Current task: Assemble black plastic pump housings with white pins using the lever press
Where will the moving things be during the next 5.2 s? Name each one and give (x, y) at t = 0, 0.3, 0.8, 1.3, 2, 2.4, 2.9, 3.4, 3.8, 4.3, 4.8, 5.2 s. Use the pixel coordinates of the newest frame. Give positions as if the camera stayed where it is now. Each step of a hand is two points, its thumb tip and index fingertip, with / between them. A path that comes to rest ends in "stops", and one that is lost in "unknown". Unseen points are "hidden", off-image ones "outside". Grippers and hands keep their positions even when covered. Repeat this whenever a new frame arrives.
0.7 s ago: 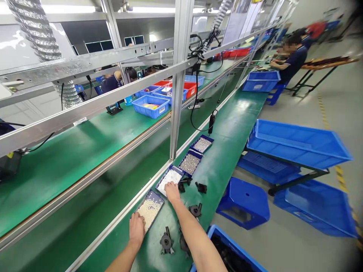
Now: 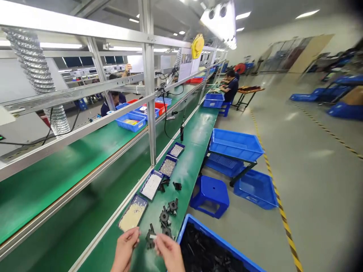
white pin: (153, 236) (156, 246) outside outside (187, 255) (186, 256) (182, 254) (183, 258) outside outside outside outside
tiny cream cap: hidden (139, 268) outside outside hidden hidden hidden hidden hidden hidden hidden hidden
left hand: (137, 232)/(139, 230) outside/(143, 263) outside outside outside outside unknown
right hand: (155, 235)/(150, 236) (162, 246)/(159, 238) outside outside (188, 255)/(187, 256) (186, 254)/(188, 259) (183, 255)/(185, 260) (183, 258)/(185, 263) outside outside outside outside

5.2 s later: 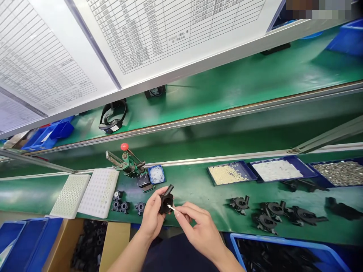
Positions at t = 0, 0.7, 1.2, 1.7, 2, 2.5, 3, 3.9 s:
white pin: (172, 208) (109, 250) (96, 240) (104, 209) (115, 205) (131, 200) (136, 201) (110, 203)
black pump housing with spout: (166, 202) (106, 243) (88, 242) (111, 211) (116, 205) (132, 203) (138, 204) (115, 207)
black pump body with white rotor: (117, 196) (117, 196) (117, 196) (117, 196) (117, 196) (117, 196) (120, 190) (108, 200)
left hand: (159, 194)/(167, 189) (98, 260)/(110, 231) (84, 251)/(93, 232) (105, 224)/(104, 215) (110, 219)/(113, 209) (115, 202)/(118, 191) (122, 194)/(121, 186) (107, 202)/(106, 190)
right hand: (177, 211)/(173, 216) (108, 251)/(115, 262) (91, 242)/(99, 238) (108, 219)/(112, 216) (116, 212)/(120, 208) (131, 207)/(135, 203) (137, 208)/(141, 204) (117, 209)/(117, 203)

